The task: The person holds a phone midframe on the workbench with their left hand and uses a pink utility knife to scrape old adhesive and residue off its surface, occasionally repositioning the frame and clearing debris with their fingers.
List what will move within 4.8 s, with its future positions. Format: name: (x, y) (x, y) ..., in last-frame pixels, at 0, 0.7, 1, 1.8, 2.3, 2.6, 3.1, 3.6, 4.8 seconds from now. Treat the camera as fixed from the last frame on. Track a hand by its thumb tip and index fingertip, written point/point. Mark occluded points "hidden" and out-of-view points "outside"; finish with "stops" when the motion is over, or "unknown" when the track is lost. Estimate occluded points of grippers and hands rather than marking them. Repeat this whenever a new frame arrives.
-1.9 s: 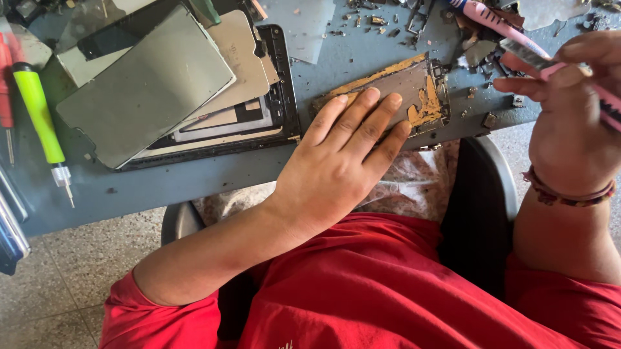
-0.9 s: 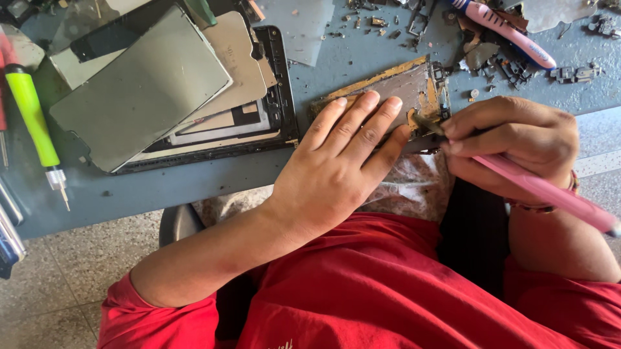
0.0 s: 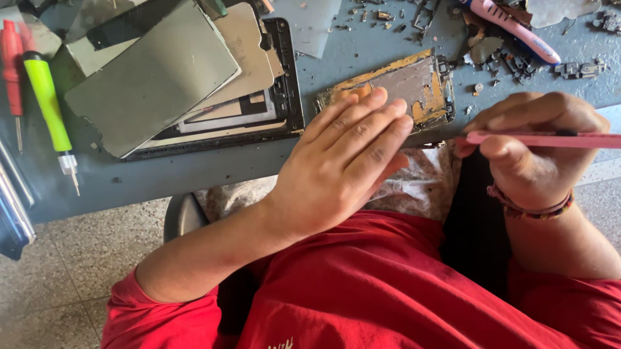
pink utility knife: (561, 141) (550, 174) (559, 172) (531, 187) (534, 178) (535, 176) (526, 179) (536, 170) (541, 184)
left hand: (409, 164)/(411, 121) (381, 162)/(395, 145) (357, 119)/(346, 100) (396, 160)/(390, 126) (395, 159)/(389, 127) (397, 157)/(390, 127) (395, 156)/(390, 127) (394, 157)/(390, 126) (396, 167)/(396, 132)
right hand: (493, 148)/(500, 131) (473, 174)/(492, 153) (484, 139)/(506, 136) (439, 150)/(452, 144) (440, 152)/(456, 141) (438, 147)/(457, 138) (435, 140)/(450, 132) (441, 139)/(459, 134) (455, 176)/(470, 157)

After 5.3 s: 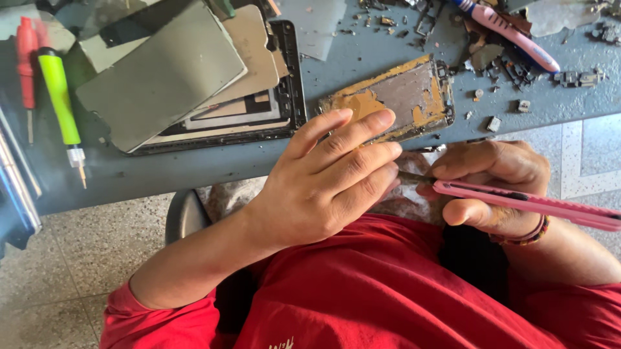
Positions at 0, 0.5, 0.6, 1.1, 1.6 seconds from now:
pink utility knife: (524, 201) (525, 193) (526, 195) (527, 183) (518, 188)
left hand: (382, 177)/(386, 169) (385, 195)/(378, 189) (385, 196)/(376, 192) (378, 193)/(388, 193) (385, 215)/(378, 207)
right hand: (453, 218)/(450, 174) (449, 211)/(452, 186) (449, 210)/(455, 188) (464, 206)/(452, 182) (463, 217)/(446, 192)

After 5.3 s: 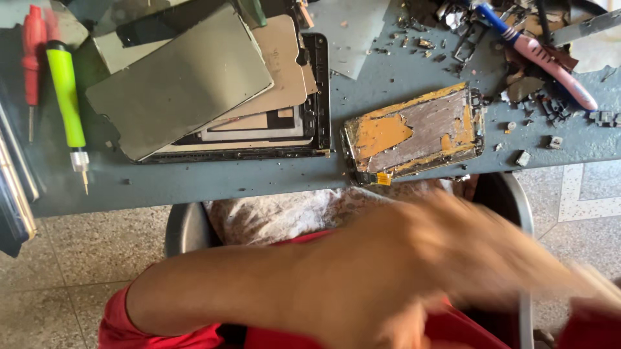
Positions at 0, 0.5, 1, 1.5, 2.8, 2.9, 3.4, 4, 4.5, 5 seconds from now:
pink utility knife: (597, 289) (542, 246) (554, 225) (555, 241) (545, 225) (556, 226) (554, 225) (555, 222) stops
left hand: outside (417, 191)/(413, 156) (397, 182)/(429, 153) (399, 187)/(426, 156) (396, 180)/(424, 153) stops
right hand: outside (469, 192)/(490, 190) (466, 168)/(492, 169) (464, 179)/(482, 173) (458, 177)/(478, 169) (462, 174)/(481, 170) (459, 172)/(481, 169) (462, 165)/(484, 166) stops

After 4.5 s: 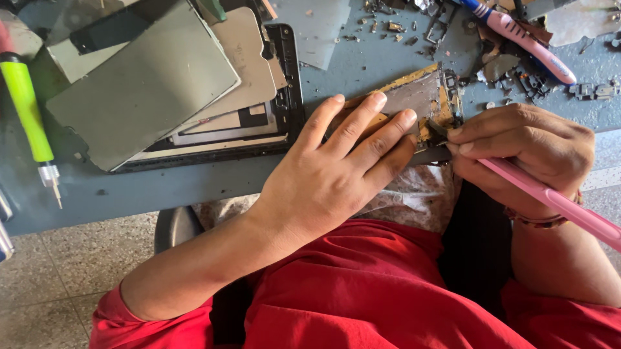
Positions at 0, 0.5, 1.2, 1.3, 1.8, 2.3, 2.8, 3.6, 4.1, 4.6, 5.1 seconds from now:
pink utility knife: (545, 195) (544, 198) (533, 200) (526, 198) (534, 197) (512, 174) (475, 157) (486, 154) (455, 151) (496, 117) (574, 153)
right hand: (448, 148)/(467, 149) (446, 149)/(467, 148) (443, 151)/(463, 146) (441, 149)/(461, 146) (445, 144)/(466, 144) (464, 124)/(469, 99) (441, 133)/(440, 108) (454, 127)/(456, 108) (450, 130)/(443, 106) (468, 91)/(473, 71) (489, 129)/(499, 105)

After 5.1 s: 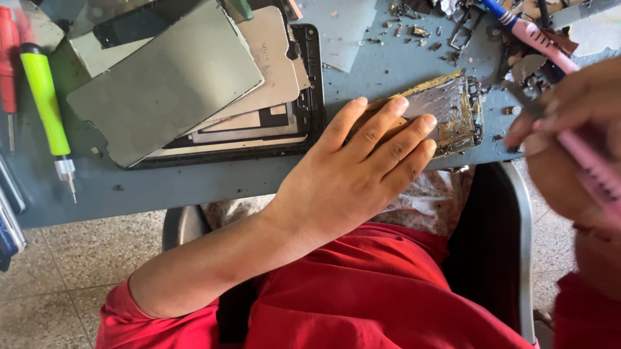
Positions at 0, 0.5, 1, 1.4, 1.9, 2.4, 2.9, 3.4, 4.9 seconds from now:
pink utility knife: (588, 163) (543, 230) (517, 239) (537, 229) (531, 220) (536, 225) (537, 218) (535, 218) (548, 216)
left hand: (397, 170)/(428, 137) (398, 166)/(409, 140) (399, 170)/(411, 144) stops
right hand: (501, 136)/(513, 112) (466, 177)/(491, 171) (452, 180)/(474, 182) (457, 173)/(483, 178) (450, 170)/(474, 170) (455, 170)/(480, 172) (455, 165)/(480, 169) (454, 165)/(477, 168) (452, 170)/(470, 173)

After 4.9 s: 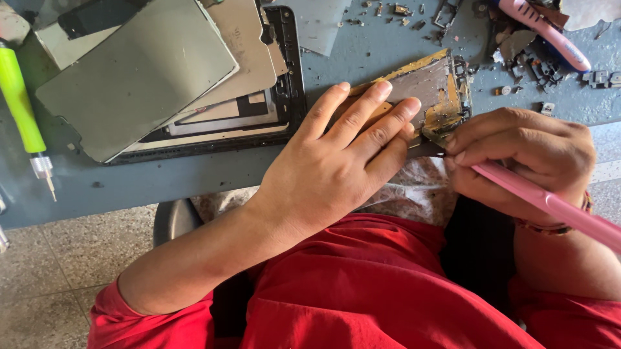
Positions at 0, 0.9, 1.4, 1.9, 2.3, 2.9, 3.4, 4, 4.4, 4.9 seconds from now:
pink utility knife: (543, 200) (545, 199) (548, 195) (549, 190) (545, 189) (529, 204) (534, 201) (538, 197) (549, 196) (489, 166)
right hand: (445, 156)/(463, 158) (443, 153)/(466, 158) (444, 151)/(470, 154) (443, 151)/(466, 151) (443, 149)/(469, 151) (435, 148)/(458, 153) (439, 152)/(461, 157) (442, 149)/(463, 153) (456, 144)/(476, 149) (445, 137)/(435, 107)

